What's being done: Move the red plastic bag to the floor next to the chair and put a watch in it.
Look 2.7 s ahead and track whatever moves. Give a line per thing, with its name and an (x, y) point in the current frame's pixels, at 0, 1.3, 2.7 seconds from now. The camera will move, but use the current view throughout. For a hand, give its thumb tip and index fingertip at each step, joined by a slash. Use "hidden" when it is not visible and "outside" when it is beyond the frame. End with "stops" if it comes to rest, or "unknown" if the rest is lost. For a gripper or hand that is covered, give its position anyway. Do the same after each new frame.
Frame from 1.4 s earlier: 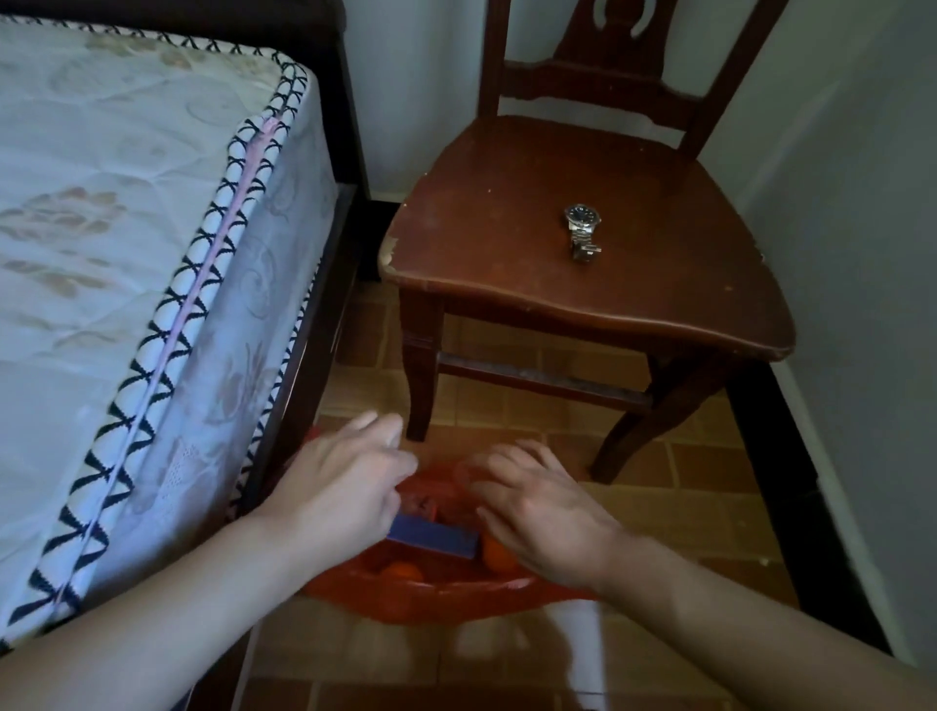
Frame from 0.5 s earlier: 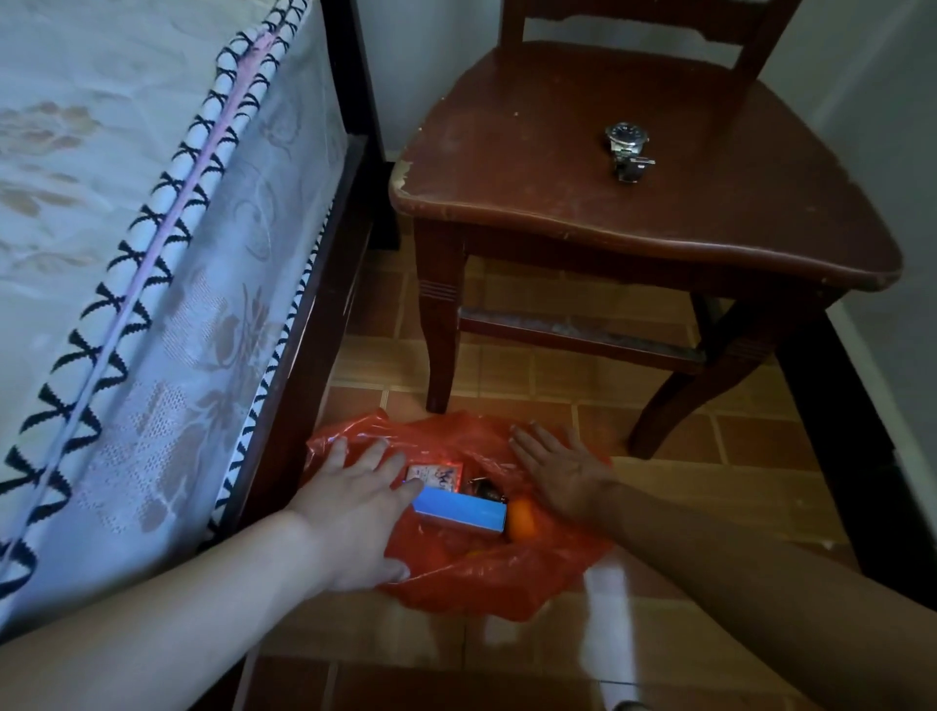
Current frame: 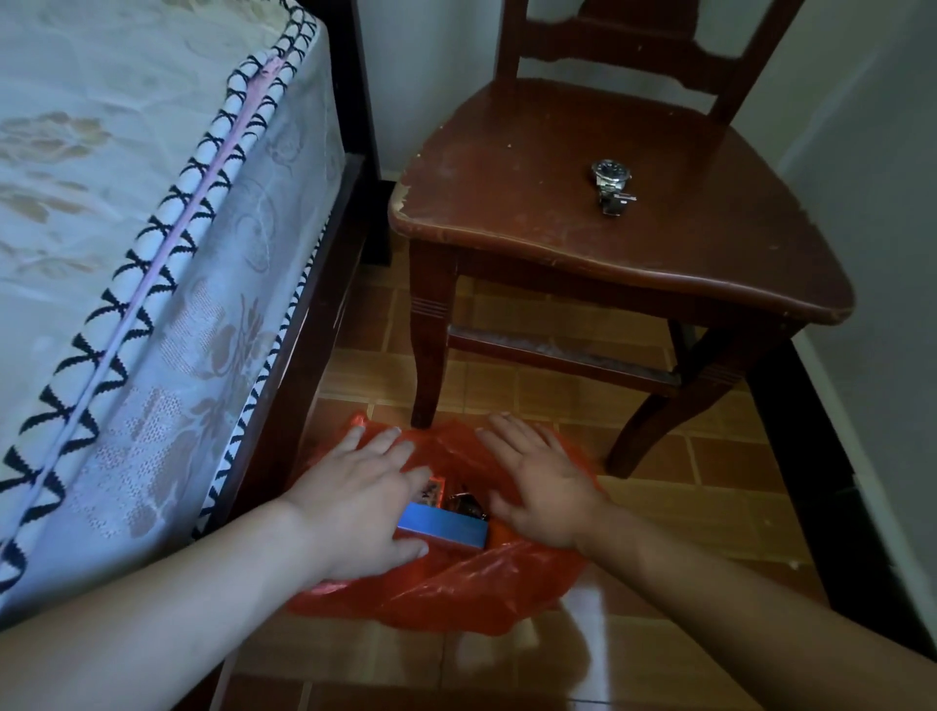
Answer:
metal wristwatch: (612, 186) (575, 213) (461, 467)
left hand: (430, 537)/(435, 461) (456, 392)/(459, 329) (453, 477)/(457, 441)
right hand: (489, 495)/(478, 422) (583, 291)/(577, 230) (480, 496)/(490, 485)

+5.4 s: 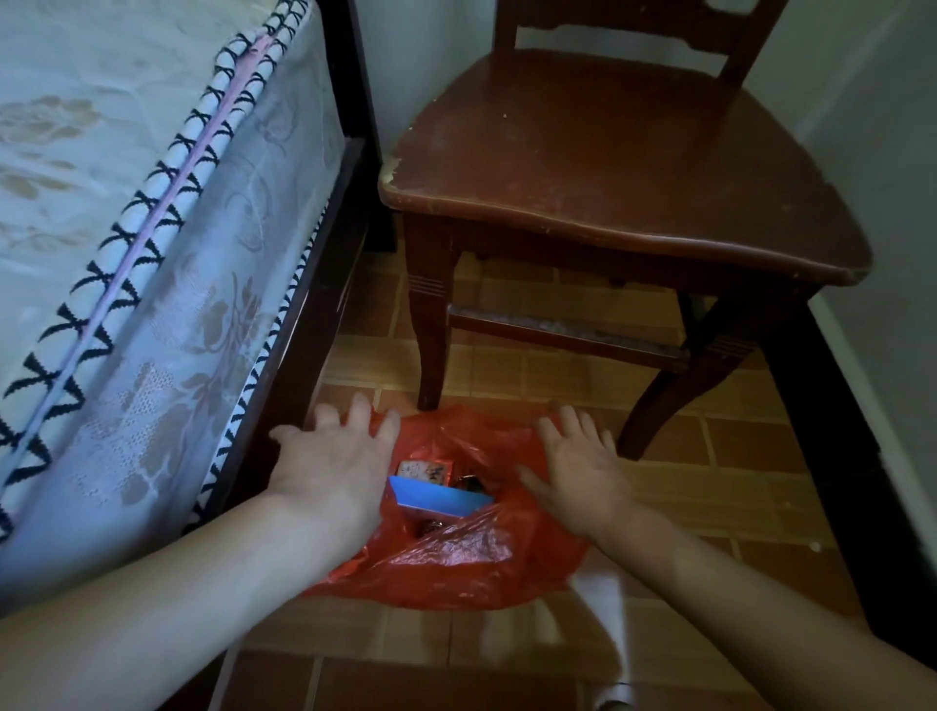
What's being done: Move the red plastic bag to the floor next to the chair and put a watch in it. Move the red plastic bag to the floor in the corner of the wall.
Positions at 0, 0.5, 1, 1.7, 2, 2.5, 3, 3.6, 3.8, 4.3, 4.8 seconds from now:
red plastic bag: (447, 513) (458, 511) (469, 510) (445, 514) (454, 519) (455, 520) (455, 513) (462, 503) (463, 492) (457, 365) hidden
right hand: (517, 463)/(534, 425) (555, 465)/(545, 422) (513, 435)/(514, 407) (428, 434)/(438, 419) (439, 433)/(442, 433) (453, 418)/(450, 429) (469, 404)/(470, 391) (496, 375)/(501, 372) (489, 370)/(480, 361) (531, 378)/(525, 362) unknown

